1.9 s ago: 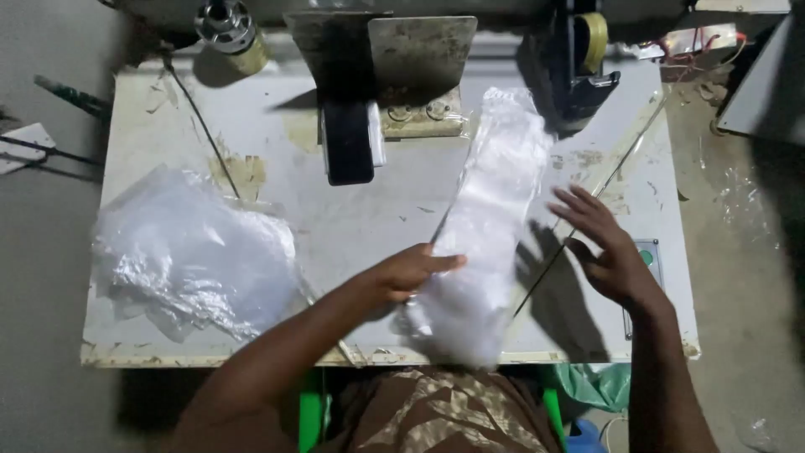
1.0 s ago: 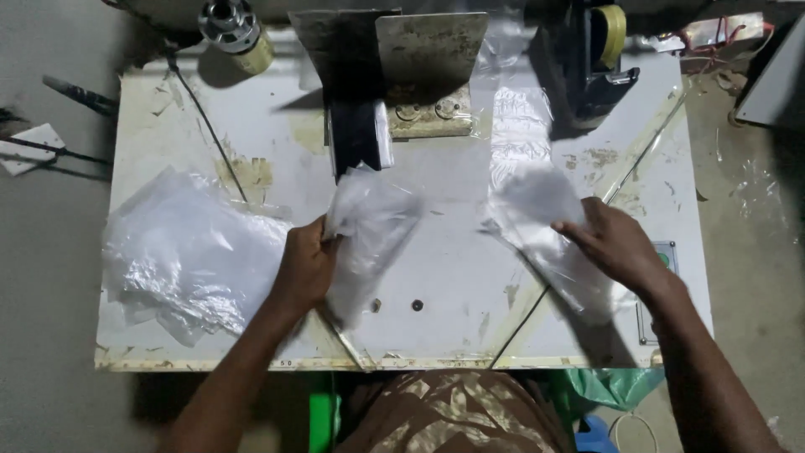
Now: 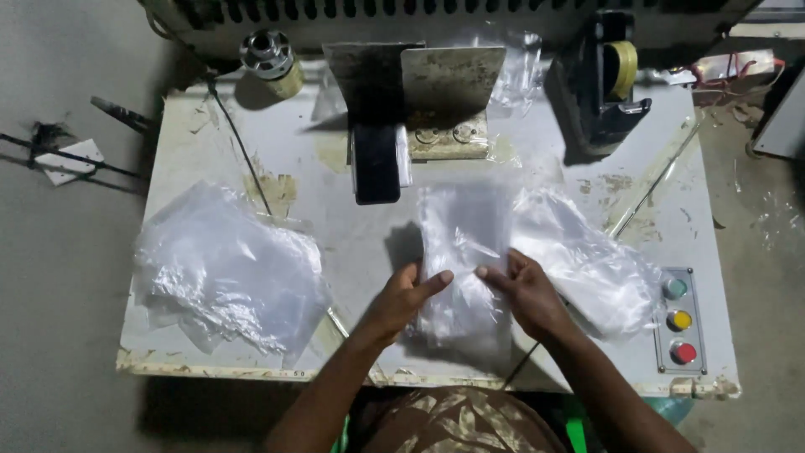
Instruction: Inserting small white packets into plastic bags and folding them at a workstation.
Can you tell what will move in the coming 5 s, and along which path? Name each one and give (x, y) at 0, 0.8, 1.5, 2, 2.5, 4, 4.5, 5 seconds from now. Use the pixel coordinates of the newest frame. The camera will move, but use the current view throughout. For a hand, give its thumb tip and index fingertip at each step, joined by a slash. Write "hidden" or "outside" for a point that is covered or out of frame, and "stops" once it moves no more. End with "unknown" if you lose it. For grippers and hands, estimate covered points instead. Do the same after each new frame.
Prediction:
stack of clear plastic bags: (465, 258) (449, 381) (450, 291) (472, 254) (349, 268) (465, 300) (444, 306) (454, 300)
clear plastic wrapper bag: hidden hidden hidden (246, 284) (262, 300) (465, 300) (444, 307) (454, 294)
left hand: (458, 272)/(447, 279) (425, 383)/(453, 396) (431, 282)/(441, 269) (277, 279)/(259, 271) (256, 286)/(261, 279) (450, 306)/(441, 261) (453, 297)/(442, 249) (440, 303)/(422, 265)
right hand: (476, 274)/(489, 274) (467, 409)/(441, 376) (463, 304)/(473, 326) (467, 276)/(474, 270) (348, 294)/(353, 274) (476, 283)/(479, 310) (444, 307)/(438, 263) (474, 308)/(471, 274)

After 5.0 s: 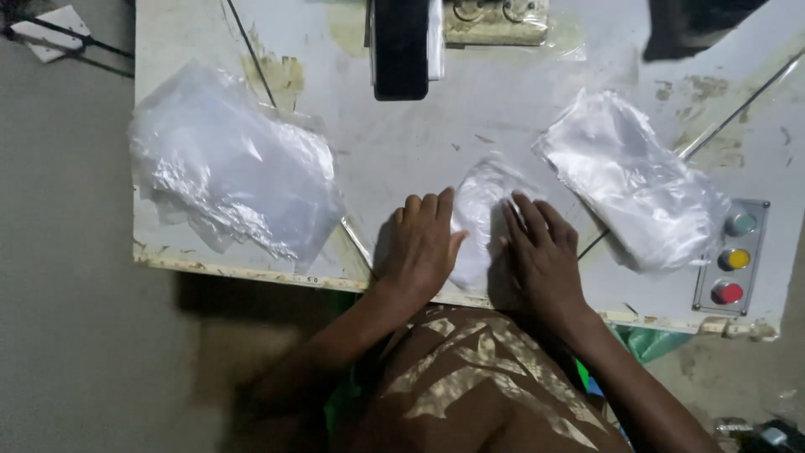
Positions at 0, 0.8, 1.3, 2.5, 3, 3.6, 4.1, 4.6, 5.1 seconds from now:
stack of clear plastic bags: (481, 233) (484, 288) (478, 194) (555, 250) (528, 230) (622, 205) stops
stack of clear plastic bags: (631, 182) (631, 182) (631, 182) (631, 182) (651, 218) (489, 358) (475, 343) (479, 240) (516, 220)
clear plastic wrapper bag: (481, 226) (485, 289) (479, 195) (556, 250) (529, 230) (622, 205) stops
left hand: (464, 236)/(449, 192) (482, 267)/(492, 228) (460, 227)/(498, 204) (557, 225)/(550, 168) (633, 231)/(584, 213) (432, 358)/(458, 352) (432, 367)/(441, 303) (452, 245)/(462, 231) (289, 209)/(271, 196)
right hand: (502, 244)/(503, 206) (500, 265)/(495, 245) outside (594, 221)/(656, 181) (644, 209)/(640, 208) (524, 368)/(494, 344) (515, 330)/(466, 323) (495, 258)/(489, 249) (513, 231)/(520, 205)

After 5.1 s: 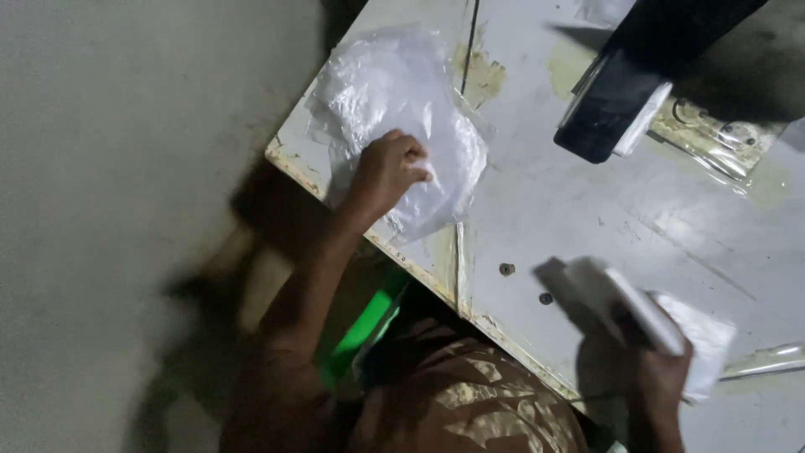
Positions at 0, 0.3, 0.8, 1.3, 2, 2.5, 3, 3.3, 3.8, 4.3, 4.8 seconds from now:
stack of clear plastic bags: (625, 306) (607, 238) (679, 291) (670, 254) (630, 305) (624, 304) (576, 355) (588, 364) (767, 268) (675, 284) (718, 315)
clear plastic wrapper bag: (421, 164) (428, 177) (618, 250) (656, 256) (629, 308) (609, 301) (564, 344) (569, 355) (720, 254) (647, 274) (685, 302)
left hand: (430, 178)/(424, 159) (443, 150)/(452, 155) (580, 250)/(632, 227) (609, 308)/(669, 321) (593, 318)/(612, 252) (588, 303)/(612, 261) (564, 322)/(577, 322) (580, 340)/(603, 311) (677, 258)/(736, 247) (611, 300)/(651, 297) (686, 340)/(707, 344)
right hand: (617, 314)/(634, 295) (594, 258)/(601, 241) (667, 293)/(661, 275) (652, 313)/(661, 284) (708, 316)/(715, 293) (611, 318)/(666, 280) (577, 342)/(574, 328) (598, 344)/(598, 326) outside outside (675, 341)/(681, 345)

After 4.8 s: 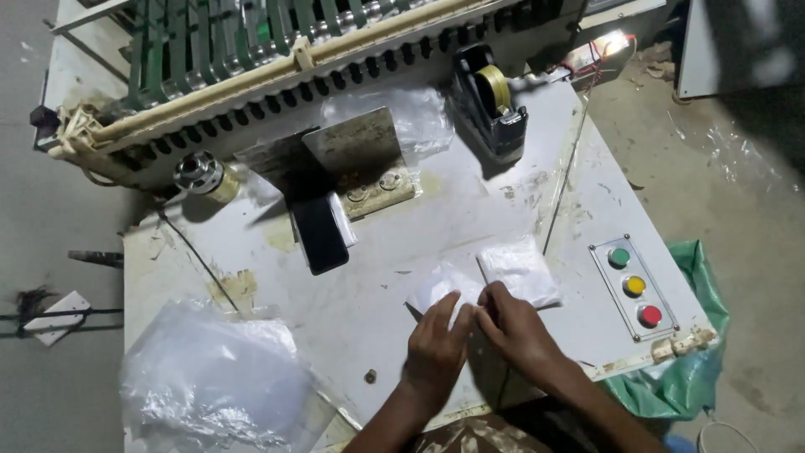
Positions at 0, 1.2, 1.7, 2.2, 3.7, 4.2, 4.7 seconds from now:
stack of clear plastic bags: (518, 272) (697, 289) hidden hidden hidden hidden hidden
stack of clear plastic bags: (447, 292) (697, 289) hidden hidden hidden hidden hidden
clear plastic wrapper bag: (518, 272) (697, 289) hidden hidden hidden hidden hidden
clear plastic wrapper bag: (447, 292) (697, 289) hidden hidden hidden hidden hidden
single clear plastic bag: hidden hidden hidden hidden (393, 279) (322, 350) (253, 347)
left hand: (466, 313)/(469, 307) (454, 253)/(449, 229) (429, 261)/(434, 244) (425, 260)/(420, 239) (421, 284)/(427, 294) (343, 365)/(338, 363) (265, 358)/(270, 352)
right hand: (477, 311)/(483, 310) (733, 295)/(741, 299) (398, 15)/(398, 10) unknown

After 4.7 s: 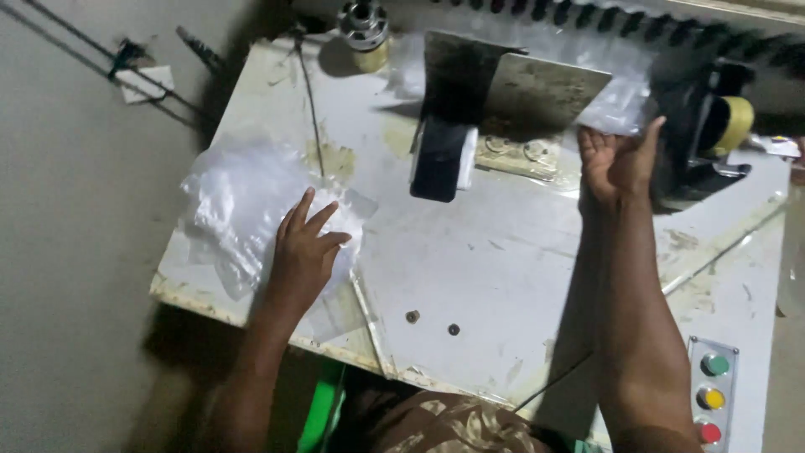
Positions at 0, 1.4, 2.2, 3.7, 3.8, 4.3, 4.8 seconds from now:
stack of clear plastic bags: (421, 63) (421, 63) (421, 63) (432, 333) (413, 326) (411, 320) (430, 251)
stack of clear plastic bags: (616, 94) (616, 94) (616, 94) (593, 262) (586, 266) (573, 364) (691, 319)
left hand: (342, 243)/(349, 240) (516, 257)/(521, 223) (469, 265)/(472, 259) (486, 328)/(470, 325) (456, 331)/(435, 326) (419, 308)/(430, 296) (437, 258)/(417, 257)
right hand: (666, 111)/(618, 104) (657, 124)/(617, 109) (674, 112)/(605, 111) (571, 322)/(547, 256) (522, 326)/(492, 243) (547, 321)/(539, 297) (565, 203)/(579, 172)

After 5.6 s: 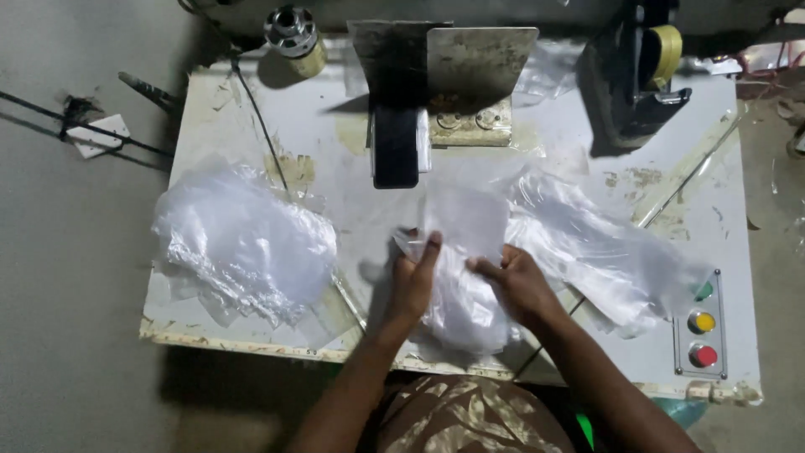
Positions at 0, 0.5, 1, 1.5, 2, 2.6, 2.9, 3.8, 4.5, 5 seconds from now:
stack of clear plastic bags: (465, 267) (494, 241) (485, 298) (455, 367) (440, 357) (456, 301) (474, 288) (442, 279) (458, 261) (443, 289)
clear plastic wrapper bag: hidden hidden hidden hidden hidden hidden (268, 271) (280, 297) (417, 264) (444, 287)
left hand: (431, 241)/(425, 240) (409, 220)/(407, 231) (440, 305)/(441, 300) (419, 390)/(437, 381) (436, 343)/(412, 356) (402, 294)/(392, 250) (276, 260)/(262, 253) (295, 271)/(298, 263) (452, 301)/(454, 275) (491, 336)/(492, 308)
right hand: (470, 269)/(483, 278) (499, 241)/(524, 255) (495, 327)/(501, 301) (506, 370)/(500, 311) (488, 344)/(455, 350) (463, 316)/(457, 288) (481, 304)/(476, 274) (439, 300)/(437, 270) (469, 277)/(467, 256) (476, 301)/(473, 303)

